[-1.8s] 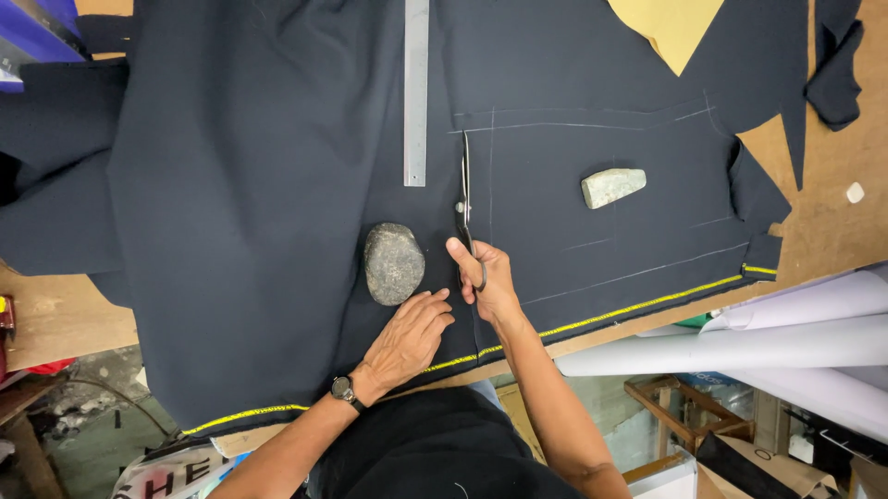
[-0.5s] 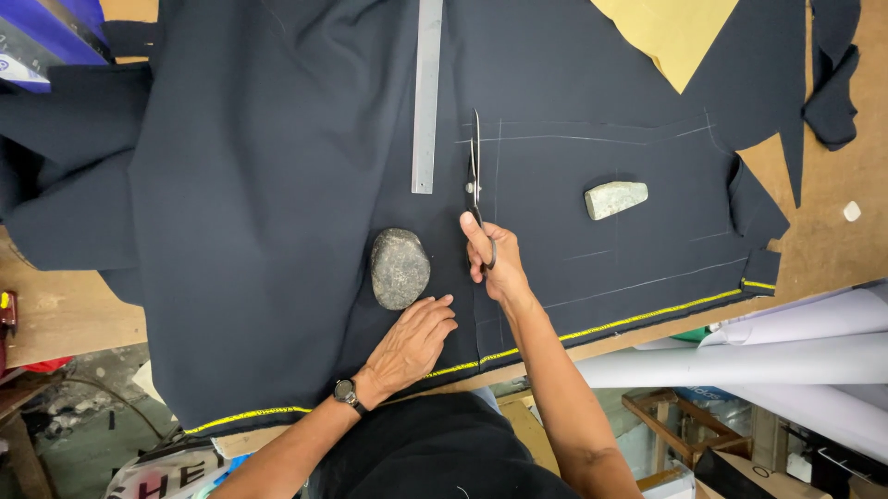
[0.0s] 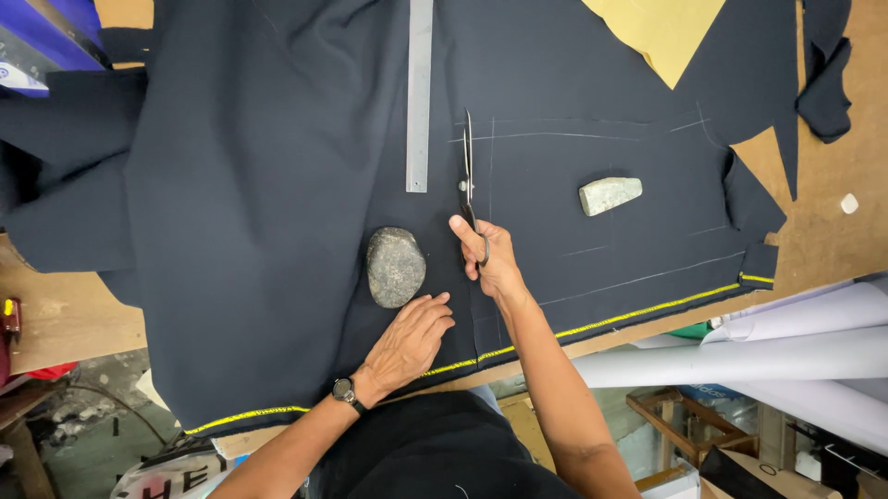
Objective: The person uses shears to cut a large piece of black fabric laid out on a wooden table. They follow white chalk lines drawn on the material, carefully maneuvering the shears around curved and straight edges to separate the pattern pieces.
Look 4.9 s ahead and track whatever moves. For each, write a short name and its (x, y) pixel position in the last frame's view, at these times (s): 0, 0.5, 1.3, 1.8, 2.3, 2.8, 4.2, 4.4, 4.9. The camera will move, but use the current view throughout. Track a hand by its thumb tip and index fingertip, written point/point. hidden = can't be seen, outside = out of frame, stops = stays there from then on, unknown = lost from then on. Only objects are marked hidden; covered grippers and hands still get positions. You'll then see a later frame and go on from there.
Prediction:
metal tailor's shears: (469, 190) (468, 189) (469, 214) (465, 232) (470, 280) (541, 366) (779, 402) (803, 367) (842, 318)
dark grey round stone: (395, 266) (395, 266) (394, 247) (375, 214) (365, 194) (378, 210) hidden hidden hidden
large black fabric: (405, 198) (405, 198) (405, 198) (391, 198) (384, 184) (394, 186) (576, 236) (577, 212) (559, 197)
left hand: (443, 328)/(453, 321) (442, 328)/(454, 322) (413, 266)/(432, 246) (395, 233)/(413, 213) (380, 223)/(402, 191) (424, 237)/(410, 194) (774, 216)/(789, 206) (789, 178)/(804, 159) (770, 99)/(783, 95)
right hand: (452, 217)/(466, 246) (451, 217)/(465, 245) (456, 228)/(469, 265) (457, 249)/(468, 285) (455, 312)/(482, 337) (513, 393)/(529, 424) (760, 410)/(755, 435) (781, 378)/(788, 406) (823, 337)/(835, 360)

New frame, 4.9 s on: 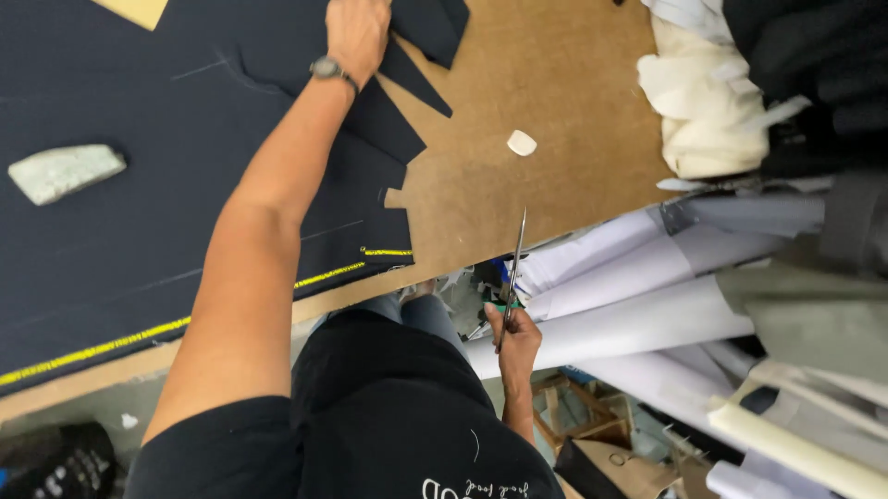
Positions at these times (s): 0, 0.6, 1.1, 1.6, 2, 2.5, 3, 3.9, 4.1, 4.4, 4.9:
metal tailor's shears: (512, 281) (578, 182) (568, 140) (562, 126) (564, 105) (397, 113) (322, 47) (322, 24) (328, 36) (321, 18) (330, 18)
large black fabric: (153, 173) (199, 231) stops
left hand: (368, 18)/(382, 10) (247, 135)/(225, 107) (377, 137)/(364, 109) (393, 201)/(376, 175) (377, 217)/(357, 198) (313, 167)/(297, 152) (240, 89)/(224, 71) (237, 88)/(218, 57) (240, 88)/(222, 57) (245, 90)/(227, 58) (246, 91)/(235, 62)
right hand: (488, 308)/(505, 335) (559, 202)/(585, 235) (547, 166)/(582, 184) (551, 171)/(567, 162) (558, 139)/(576, 141) (426, 148)/(440, 142) (361, 62)/(383, 65) outside/(376, 10) outside/(383, 16) outside/(377, 4) (376, 13)/outside

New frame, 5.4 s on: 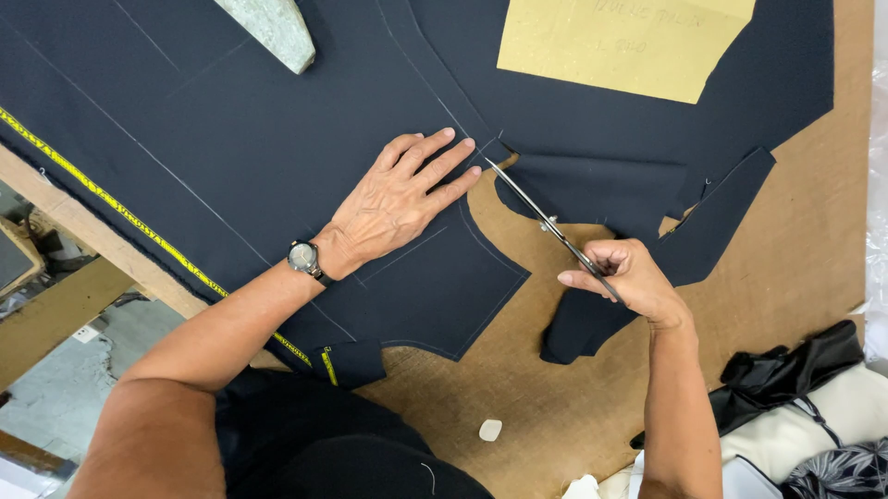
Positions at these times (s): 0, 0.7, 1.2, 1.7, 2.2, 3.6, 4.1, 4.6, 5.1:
metal tailor's shears: (551, 226) (551, 228) (550, 226) (552, 230) (551, 229) (549, 233) (557, 277) (545, 431) (541, 420)
left hand: (444, 188)/(478, 171) (447, 189)/(476, 171) (449, 191)/(475, 172) (448, 190)/(477, 171) (449, 189)/(480, 172) (450, 187)/(476, 170) (443, 192)/(464, 166) (365, 313)/(377, 276) (330, 356)/(342, 330)
right hand: (564, 280)/(589, 285) (561, 280)/(588, 285) (558, 285)/(591, 287) (560, 284)/(593, 289) (559, 282)/(590, 287) (556, 286)/(591, 290) (539, 325)/(555, 339) (515, 402)/(521, 437) (509, 420)/(530, 425)

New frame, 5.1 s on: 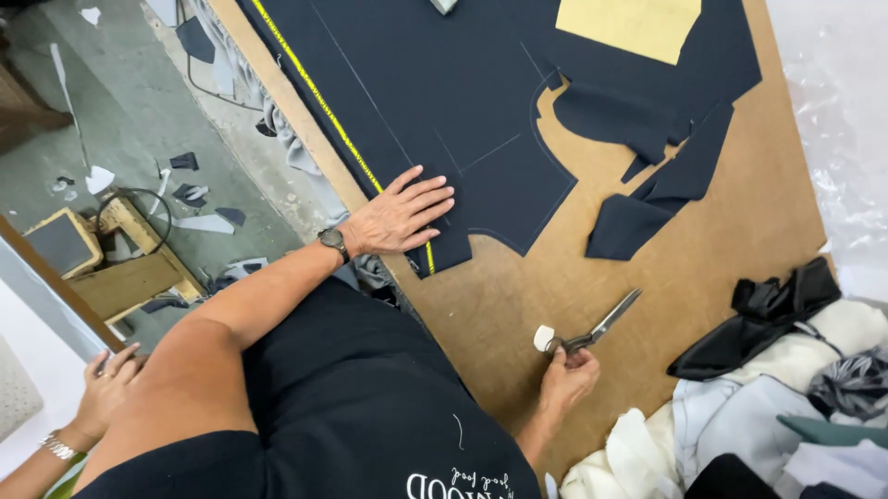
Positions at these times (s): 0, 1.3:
metal tailor's shears: (592, 335) (586, 312)
left hand: (439, 234)/(455, 203) outside
right hand: (561, 350)/(580, 353) (457, 293)/(476, 312)

